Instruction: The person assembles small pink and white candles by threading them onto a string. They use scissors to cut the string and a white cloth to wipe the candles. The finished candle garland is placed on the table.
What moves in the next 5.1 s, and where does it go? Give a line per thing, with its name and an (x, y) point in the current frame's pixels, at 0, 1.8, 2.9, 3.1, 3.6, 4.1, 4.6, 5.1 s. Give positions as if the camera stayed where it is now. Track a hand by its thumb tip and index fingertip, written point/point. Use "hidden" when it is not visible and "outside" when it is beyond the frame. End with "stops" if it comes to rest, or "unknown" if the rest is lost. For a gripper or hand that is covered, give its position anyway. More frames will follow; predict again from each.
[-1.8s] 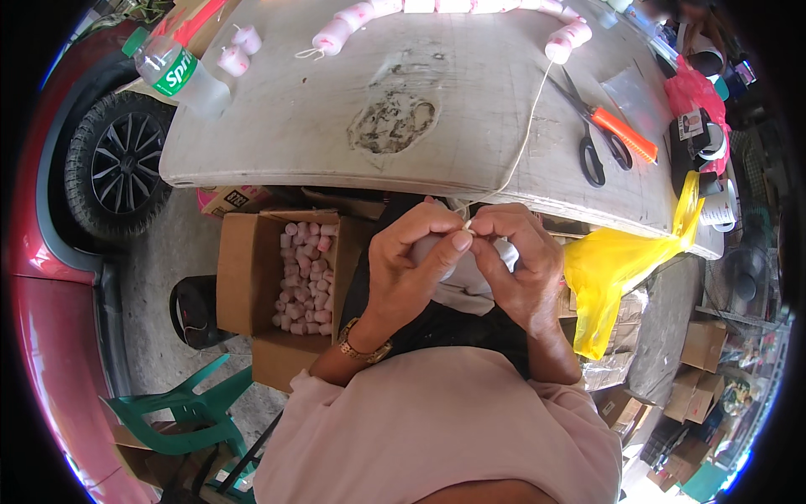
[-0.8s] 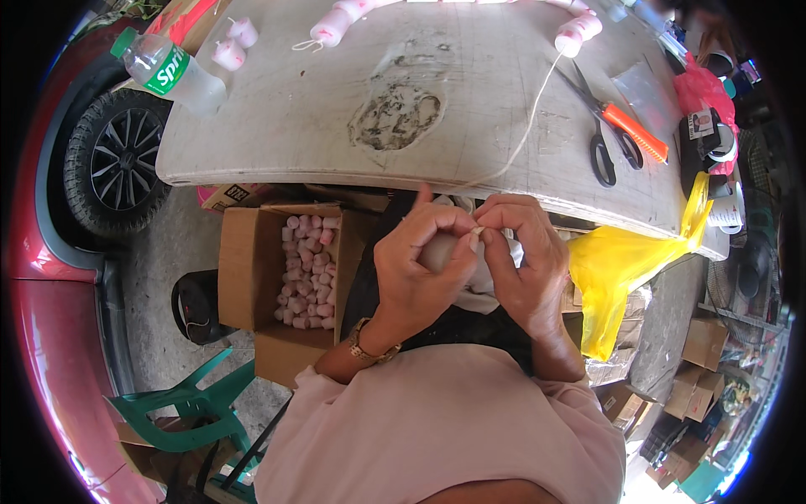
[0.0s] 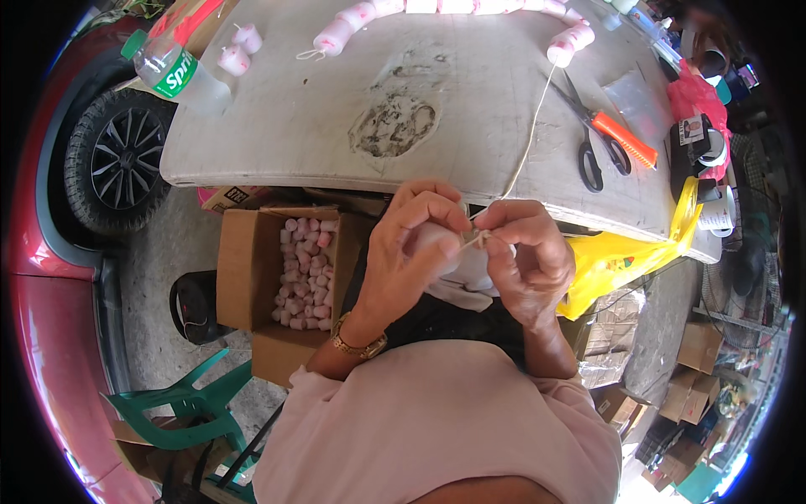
small pink and white candle: (435, 244) (405, 196) (441, 198) (435, 195) (430, 187) (436, 187) (373, 210) (302, 215)
string of pink candles: (569, 44) (546, 46) (526, 36) (524, 37) (523, 39) (537, 37) (591, 41) (591, 47)
left hand: (461, 240)/(457, 226) (465, 189)/(429, 167) (489, 190)/(474, 197) (484, 192)/(472, 197) (478, 189)/(468, 193) (479, 195)/(469, 194) (350, 190)/(391, 187) (263, 197)/(303, 182)
right hand: (486, 237)/(498, 233) (501, 280)/(478, 272) (533, 216)/(503, 226) (528, 215)/(498, 229) (509, 206)/(480, 226) (498, 205)/(475, 217) (595, 156)/(603, 143) (587, 148)/(594, 124)

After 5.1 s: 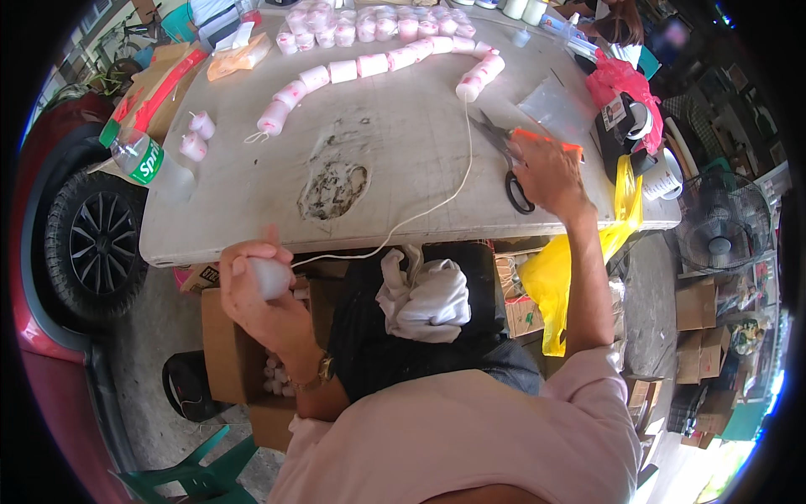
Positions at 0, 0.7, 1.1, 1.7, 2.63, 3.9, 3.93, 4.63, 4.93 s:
small pink and white candle: (268, 277) (410, 261) (426, 273) (414, 275) (421, 268) hidden hidden (322, 331) (295, 329)
black-handled scissors: (508, 154) (551, 155) (508, 241) (464, 245) (586, 263) (409, 340) (405, 338) (399, 359) (429, 340)
left hand: (235, 266)/(265, 251) (439, 263)/(420, 241) (450, 264)/(428, 256) (430, 260)/(417, 263) (433, 246)/(417, 248) (372, 313)/(367, 296) (372, 313)/(367, 295) (322, 313)/(344, 306) (278, 318)/(334, 257)
right hand: (514, 165)/(516, 141) (536, 155)/(543, 144) (495, 231)/(503, 214) (564, 233)/(538, 231) (530, 237)/(514, 221) (438, 373)/(395, 369) (436, 374)/(394, 369) (428, 390)/(393, 368) (444, 390)/(418, 337)

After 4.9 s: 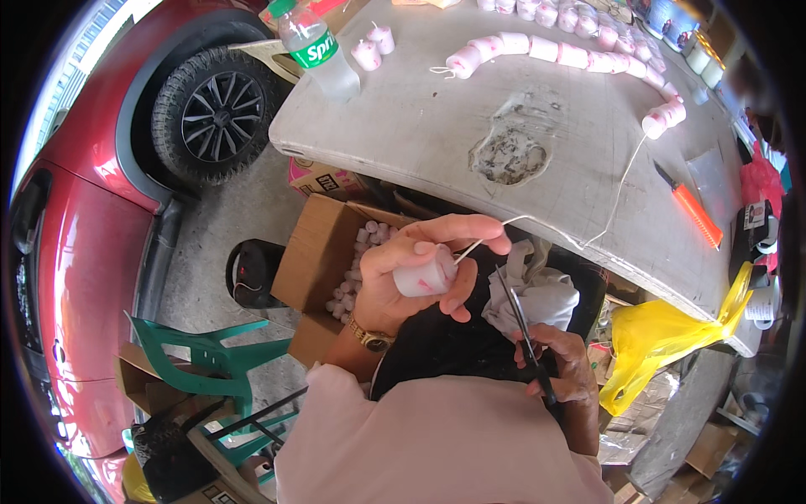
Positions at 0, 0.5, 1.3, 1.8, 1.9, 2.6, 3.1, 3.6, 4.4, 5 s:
small pink and white candle: (424, 273) (450, 278) (475, 257) (502, 232) (504, 227) (388, 186) (397, 225) (515, 285) (551, 308) (555, 300)
black-handled scissors: (526, 343) (513, 317) (582, 303) (633, 265) (640, 254) (650, 218) stops
orange utility knife: (694, 212) (694, 212) (694, 212) (694, 212) (694, 212) (680, 202) (726, 221) (566, 283) (584, 313) (586, 295)
left hand: (415, 254)/(495, 221) (445, 248)/(528, 238) (493, 284)/(506, 181) (532, 264)/(512, 144) (536, 258)/(515, 142) (385, 158)/(387, 122) (376, 221)/(422, 186) (535, 304)/(537, 267) (565, 333)/(562, 290) (567, 328)/(565, 273)
right hand: (510, 396)/(516, 334) (496, 370)/(505, 309) (566, 343)/(587, 289) (625, 309)/(649, 282) (639, 290)/(658, 272) (683, 217)/(683, 192) (727, 209)/(729, 179) (534, 314)/(557, 278) (535, 334)/(572, 310) (533, 327)/(579, 299)

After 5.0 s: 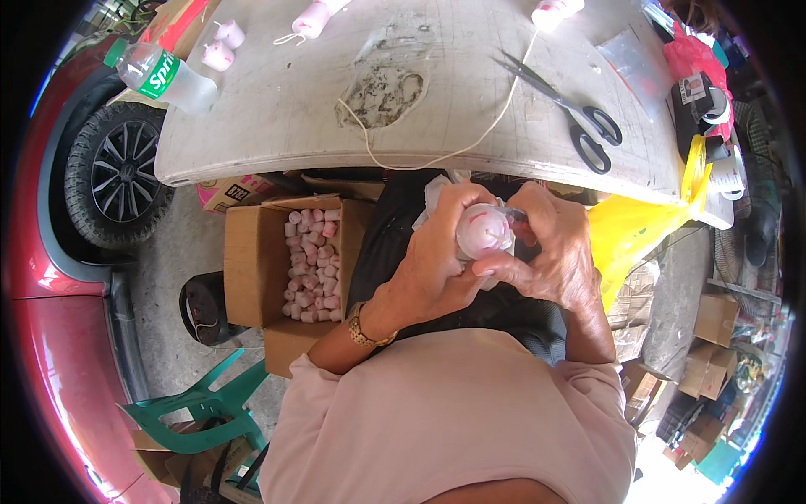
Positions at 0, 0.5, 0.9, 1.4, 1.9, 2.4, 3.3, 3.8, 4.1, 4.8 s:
small pink and white candle: (484, 232) (480, 224) (491, 227) (489, 211) (492, 207) (477, 199) (473, 187) (486, 189) (476, 195) (463, 176)
orange utility knife: (516, 217) (526, 223) (534, 227) (530, 228) (535, 196) (510, 216) (542, 217) (530, 188) (520, 204) (490, 210)
left hand: (509, 258)/(484, 199) (502, 245)/(479, 195) (514, 259)/(500, 190) (507, 241)/(477, 168) (506, 242)/(485, 167) (481, 225)/(469, 157) (468, 205)/(459, 135) (496, 223)/(473, 146) (488, 224)/(466, 151) (455, 193)/(433, 140)
right hand: (466, 270)/(512, 222) (466, 268)/(506, 240) (473, 272)/(519, 214) (484, 245)/(515, 216) (490, 225)/(514, 176) (475, 226)/(509, 207) (525, 196)/(527, 206) (485, 204)/(507, 183) (467, 218)/(500, 180) (449, 205)/(483, 202)

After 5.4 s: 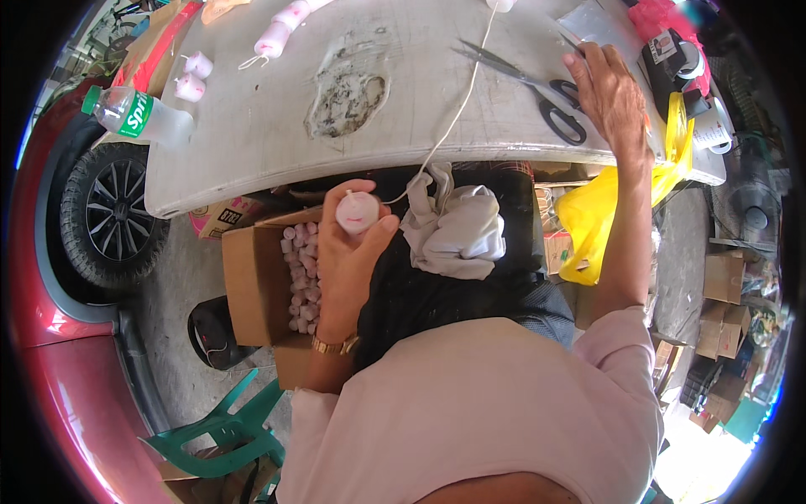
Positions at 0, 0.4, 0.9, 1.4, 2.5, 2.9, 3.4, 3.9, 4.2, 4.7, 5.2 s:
small pink and white candle: (358, 213) (305, 214) hidden hidden hidden (559, 124) (424, 104) (328, 148) (282, 175) (250, 31) hidden
white cloth: (453, 229) (440, 229) (414, 272) (432, 248) (568, 163) (570, 190) (521, 171) (448, 199) (478, 230) (446, 268) (449, 263)
left hand: (394, 219)/(372, 185) (363, 215)/(330, 188) (443, 220)/(440, 201) (459, 226)/(443, 211) (535, 244)/(513, 170) (513, 229)/(465, 109) (398, 130)/(422, 82) (405, 141)/(442, 172) (275, 179)/(307, 146) (271, 39)/(247, 25) (270, 13)/outside
right hand: (567, 55)/(583, 51) (469, 245)/(458, 223) (420, 235)/(423, 202) (420, 235)/(419, 197) (607, 120)/(601, 76) (591, 101)/(541, 80) (610, 108)/(521, 81) (435, 149)/(440, 115) (463, 191)/(459, 159) (444, 283)/(424, 251) (455, 263)/(442, 237)

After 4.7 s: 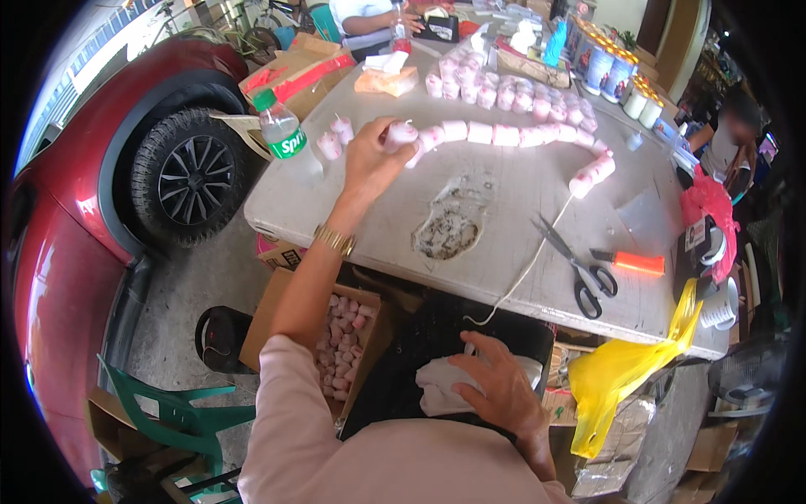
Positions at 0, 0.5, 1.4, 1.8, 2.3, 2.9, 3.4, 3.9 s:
small pink and white candle: (401, 136) hidden hidden (399, 110) stops
left hand: (411, 149)/(397, 124) (412, 118)/(419, 104) (430, 147)/(430, 146) (323, 246)/(332, 240) (472, 326)/(485, 321) (483, 307)/(482, 305) (497, 302)/(498, 295) (525, 331)/(526, 329)
right hand: (459, 391)/(455, 362) (473, 379)/(472, 357) (469, 381)/(468, 363) (466, 382)/(464, 367) (556, 328)/(558, 318) (573, 293)/(572, 283) (537, 327)/(533, 318) (569, 317)/(561, 320)

